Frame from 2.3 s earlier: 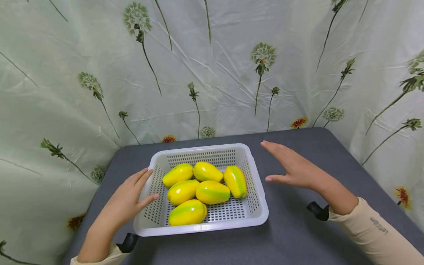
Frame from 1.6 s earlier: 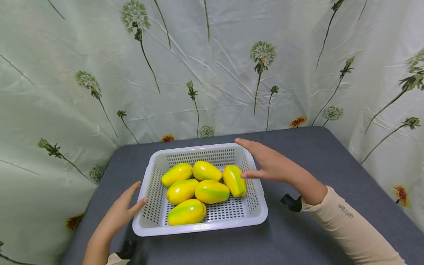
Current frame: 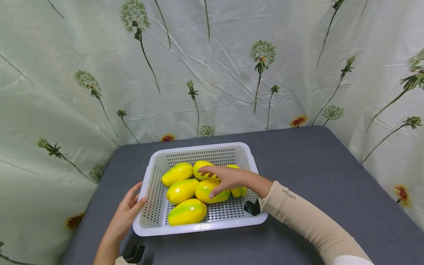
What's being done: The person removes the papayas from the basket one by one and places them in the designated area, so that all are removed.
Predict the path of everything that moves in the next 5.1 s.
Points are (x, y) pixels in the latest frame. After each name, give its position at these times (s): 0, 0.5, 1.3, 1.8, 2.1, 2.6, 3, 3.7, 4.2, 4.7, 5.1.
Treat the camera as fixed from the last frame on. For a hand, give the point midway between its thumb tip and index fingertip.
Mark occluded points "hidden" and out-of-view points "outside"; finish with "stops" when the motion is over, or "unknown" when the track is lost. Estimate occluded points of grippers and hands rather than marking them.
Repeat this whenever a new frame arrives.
yellow-green papaya: (213, 191) (215, 195) (212, 191) (212, 175) (223, 165) (246, 151) (266, 152) (270, 166) stops
right hand: (201, 185) (204, 194) (204, 190) (208, 172) (218, 160) (244, 146) (265, 145) (268, 158) (269, 155) (263, 141) (243, 140)

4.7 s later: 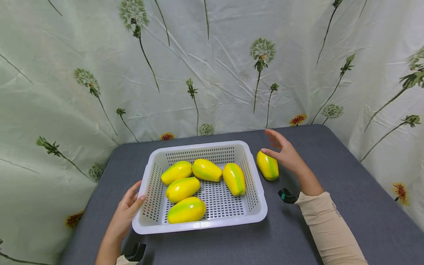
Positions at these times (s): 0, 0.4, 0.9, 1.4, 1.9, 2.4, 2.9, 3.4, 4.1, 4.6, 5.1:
yellow-green papaya: (234, 180) (234, 180) (234, 180) (234, 180) (232, 186) (231, 188) (226, 183) (226, 173) (257, 157) (280, 155) (285, 161)
right hand: (262, 140) (243, 138) (223, 150) (218, 159) (216, 169) (219, 180) (215, 175) (219, 164) (253, 148) (277, 145) (283, 151)

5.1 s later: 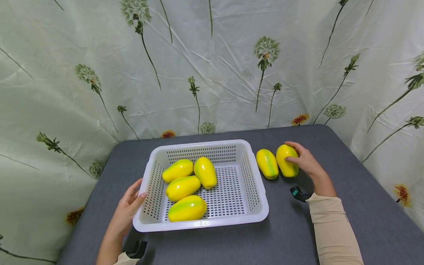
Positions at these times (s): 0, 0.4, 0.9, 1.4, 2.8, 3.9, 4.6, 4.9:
right hand: (285, 150) (284, 154) (285, 148) (282, 132) (210, 140) (202, 168) (203, 167) (203, 162)

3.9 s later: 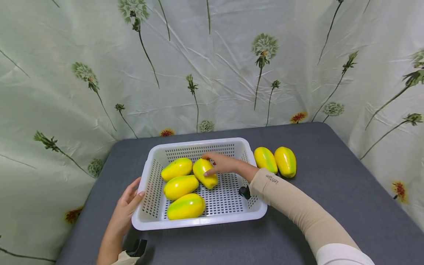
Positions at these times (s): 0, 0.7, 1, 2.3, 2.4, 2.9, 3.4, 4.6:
yellow-green papaya: (205, 174) (208, 170) (208, 165) (222, 143) (226, 142) (250, 136) (278, 139) (306, 161)
right hand: (200, 166) (201, 166) (202, 160) (223, 137) (227, 136) (254, 129) (283, 132) (313, 154)

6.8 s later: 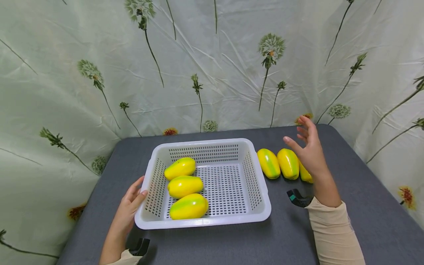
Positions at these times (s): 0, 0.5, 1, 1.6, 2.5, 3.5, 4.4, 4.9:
yellow-green papaya: (189, 207) (189, 207) (189, 207) (189, 207) (189, 207) (187, 203) (185, 174) (193, 158)
right hand: (293, 127) (254, 126) (217, 141) (194, 167) (189, 199) (192, 198) (194, 173) (203, 158)

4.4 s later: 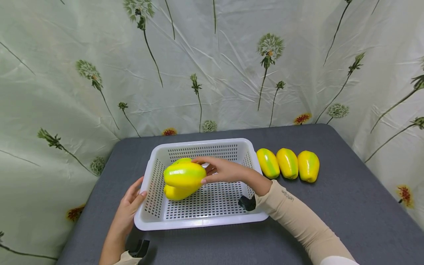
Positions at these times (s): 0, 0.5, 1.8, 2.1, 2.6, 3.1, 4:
yellow-green papaya: (185, 174) (193, 158) (245, 139) (257, 145) (271, 160) (278, 175) (275, 190)
right hand: (193, 173) (203, 157) (256, 146) (268, 151) (282, 165) (287, 181) (282, 192)

